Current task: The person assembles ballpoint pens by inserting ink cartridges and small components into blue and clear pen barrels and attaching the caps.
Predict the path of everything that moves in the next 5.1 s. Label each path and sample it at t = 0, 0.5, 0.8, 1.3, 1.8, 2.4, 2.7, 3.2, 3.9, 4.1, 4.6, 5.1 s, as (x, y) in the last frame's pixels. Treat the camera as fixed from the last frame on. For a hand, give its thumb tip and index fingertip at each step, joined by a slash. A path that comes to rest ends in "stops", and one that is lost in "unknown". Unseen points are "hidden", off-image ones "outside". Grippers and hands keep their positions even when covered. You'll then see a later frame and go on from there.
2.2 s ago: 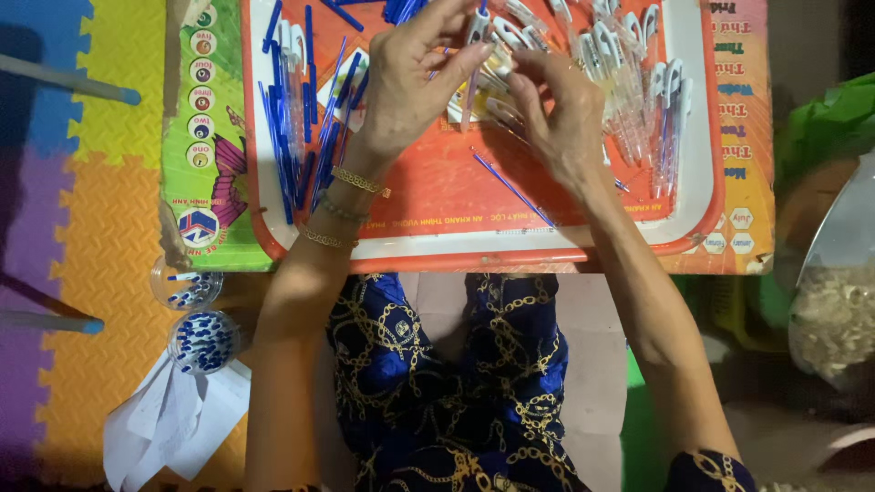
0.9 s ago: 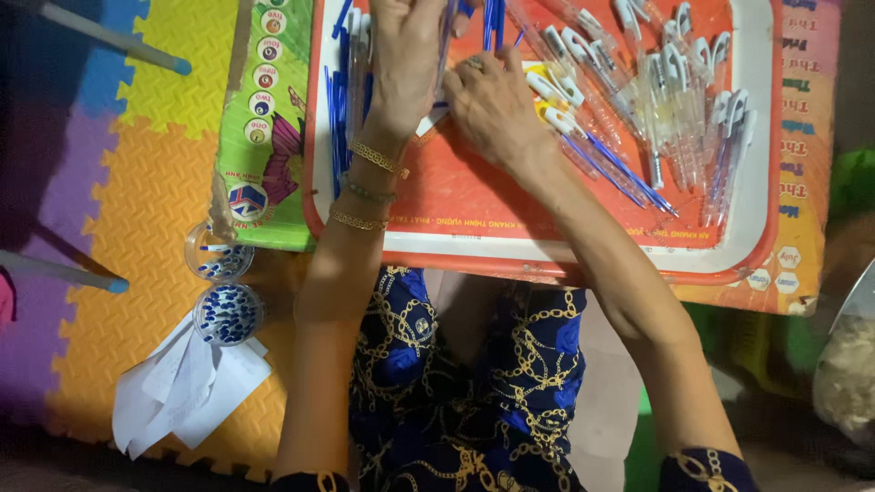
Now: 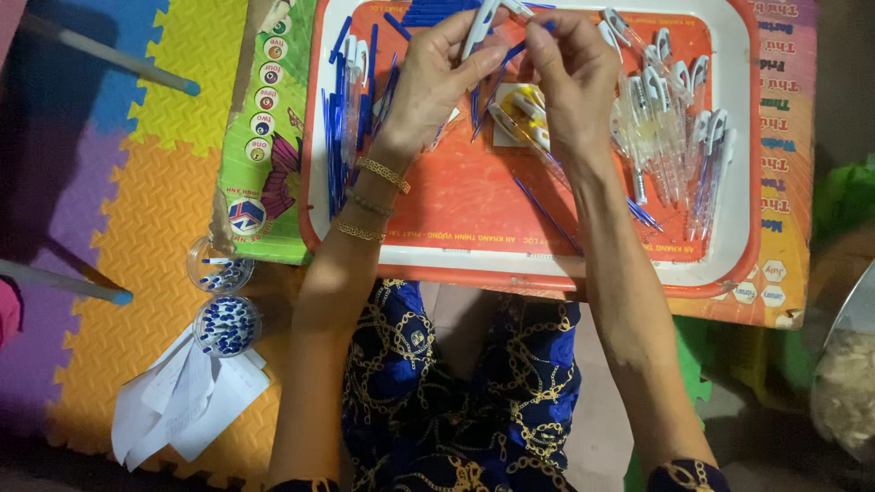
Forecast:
clear pen barrel with white clip: (473, 48) (489, 81) (498, 87) (496, 87) (496, 101) (500, 96) (507, 92) (507, 106) (514, 106) (506, 109) stops
short blue plastic tube: (526, 44) (580, 25) (570, 30) (564, 33) (558, 43) (556, 46) (558, 47) (563, 47) (567, 41) stops
left hand: (504, 46)/(509, 13) (505, 52)/(530, 39) (512, 58)/(536, 61) (510, 57)/(538, 63) (515, 66)/(535, 84) (518, 74)/(540, 66) (524, 80)/(544, 54) (526, 81)/(554, 67) (531, 83)/(556, 69) (527, 82)/(549, 69) (529, 83)/(549, 71) (527, 80)/(551, 62)
right hand: (531, 29)/(527, 29) (635, 1)/(615, 5) outside/(606, 5) (609, 5)/(587, 8) (585, 8)/(576, 14) (588, 16)/(577, 22) (592, 26)/(569, 35) (599, 17)/(580, 27) (588, 9)/(592, 11) (593, 14)/outside (585, 12)/outside (596, 13)/outside

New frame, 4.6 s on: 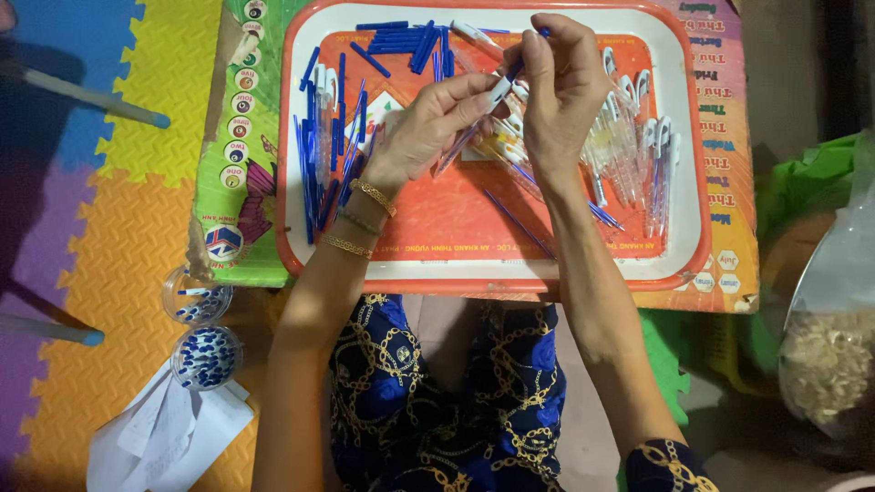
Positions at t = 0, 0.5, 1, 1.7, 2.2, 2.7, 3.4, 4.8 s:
clear pen barrel with white clip: (473, 124) (471, 121) (475, 117) (476, 115) (472, 109) (472, 104) (471, 111) hidden
left hand: (490, 102)/(508, 90) (487, 99)/(508, 82) (489, 96)/(508, 79) (485, 91)/(509, 98) (491, 99)/(500, 98) (491, 96)/(494, 82) (482, 87)/(495, 70) unknown
right hand: (532, 37)/(533, 24) (542, 37)/(535, 18) (545, 32)/(542, 21) (543, 31)/(552, 25) (511, 53)/(528, 28) (517, 46)/(531, 30) (519, 46)/(530, 22) (496, 73)/(485, 71)

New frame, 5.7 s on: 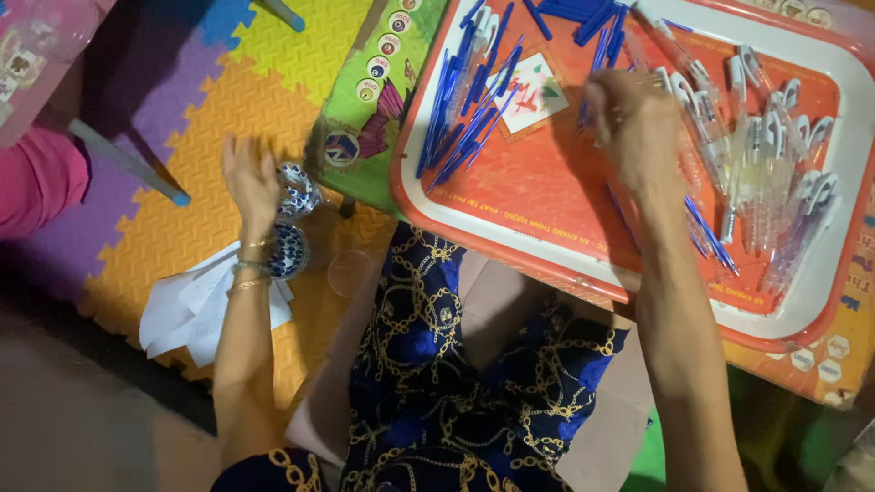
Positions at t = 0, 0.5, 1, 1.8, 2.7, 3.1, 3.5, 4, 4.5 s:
blue ink refill: (623, 219) (623, 219) (623, 219) (623, 219) (623, 219) (633, 204) (642, 189) (654, 172) (657, 160)
short blue plastic tube: hidden hidden hidden hidden hidden (601, 136) (609, 149) (597, 154) (588, 174)
bunch of blue ink refills: (479, 130) (478, 105) (507, 160) (541, 144) (603, 133) stops
left hand: (269, 149)/(257, 134) (464, 83)/(486, 54) (499, 121)/(504, 113) (558, 106)/(572, 95) (595, 56)/(610, 33) (614, 126)/(629, 122) (607, 153)/(623, 146) (614, 150)/(630, 145) (642, 143)/(648, 140)
right hand: (596, 87)/(585, 85) (490, 142)/(485, 129) (533, 139)/(532, 117) (587, 107)/(588, 93) (643, 141)/(640, 143) (620, 187)/(628, 180) (641, 194)/(638, 185) (646, 187)/(639, 172) (634, 158)/(632, 149)

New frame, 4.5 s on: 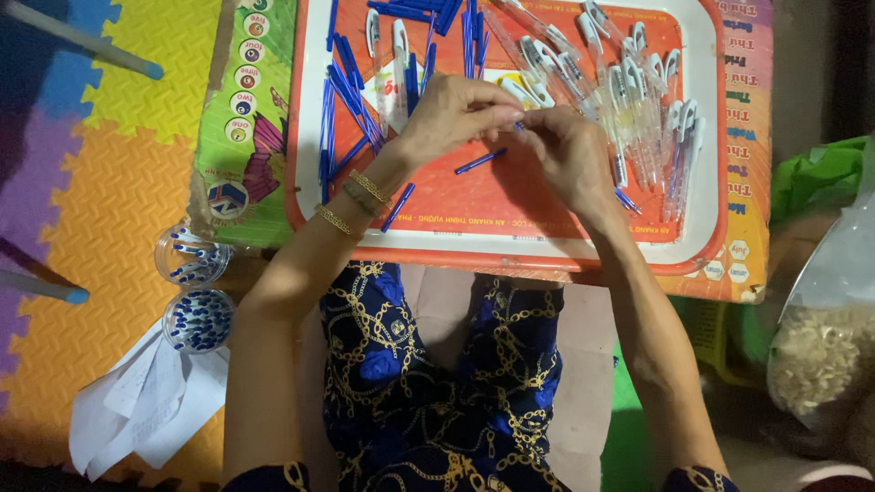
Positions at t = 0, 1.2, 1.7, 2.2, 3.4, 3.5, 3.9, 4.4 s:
blue ink refill: (533, 131) (594, 66) (599, 66) (593, 68) (571, 57) (562, 41) (568, 38) (559, 50)
clear pen barrel with white clip: (401, 66) (401, 66) (401, 66) (401, 66) (401, 66) (401, 66) (467, 74) (487, 120)
bunch of blue ink refills: (428, 144) (428, 144) (428, 144) (428, 144) (428, 144) (428, 144) (457, 152) (472, 158)
left hand: (518, 117)/(522, 112) (487, 58)/(494, 57) (487, 59)/(493, 58) (489, 63)/(495, 62) (458, 47)/(454, 22) (393, 2)/outside (456, 59)/(431, 27) (437, 56)/(420, 24)
right hand: (516, 133)/(512, 124) (653, 61)/(651, 64) (656, 60)/(653, 64) (649, 61)/(646, 69) (554, 51)/(548, 53) (549, 36)/(540, 40) (549, 33)/(537, 42) (536, 48)/(533, 61)

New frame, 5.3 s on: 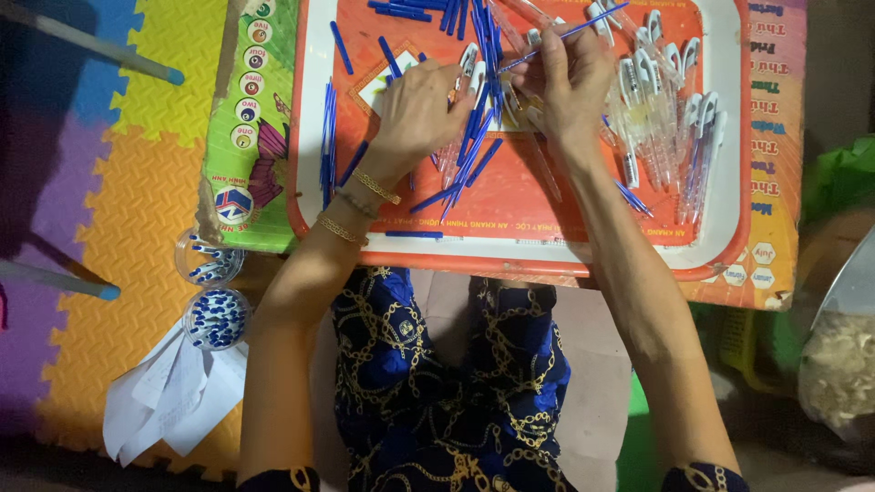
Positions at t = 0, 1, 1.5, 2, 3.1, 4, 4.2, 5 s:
blue ink refill: (563, 36) (572, 18) outside outside hidden hidden hidden hidden
clear pen barrel with white clip: (461, 96) (493, 91) (510, 55) (526, 63) (444, 7) (360, 10) (367, 10) hidden
left hand: (472, 87)/(456, 88) (473, 90)/(451, 91) (479, 82)/(491, 60) (498, 92)/(510, 71) (451, 6)/outside outside/(322, 12) outside/(337, 11) unknown
right hand: (549, 32)/(541, 39) (563, 12)/(558, 32) outside outside/(577, 0) (523, 47)/(514, 48) (393, 133)/(387, 118) (393, 108)/(396, 106) (470, 77)/(475, 89)

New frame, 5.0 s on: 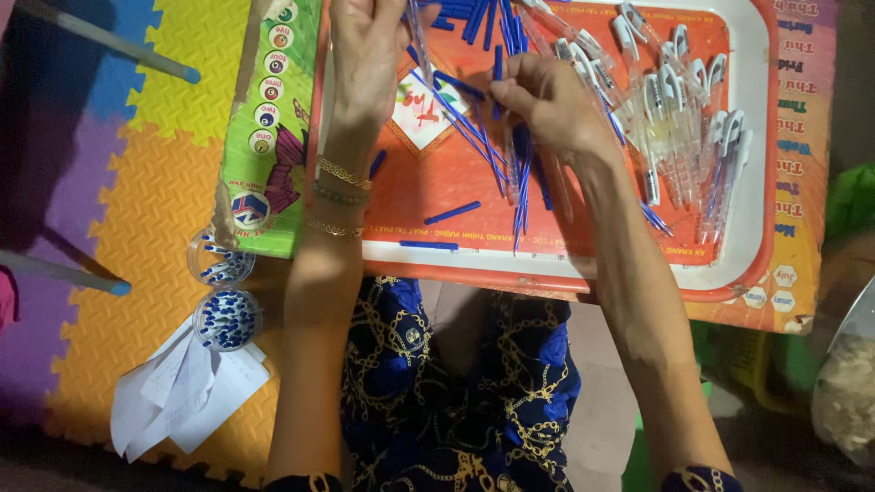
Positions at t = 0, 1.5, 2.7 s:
short blue plastic tube: (498, 75) (584, 16) (575, 22)
right hand: (489, 86)/(495, 98) outside outside/(616, 1)

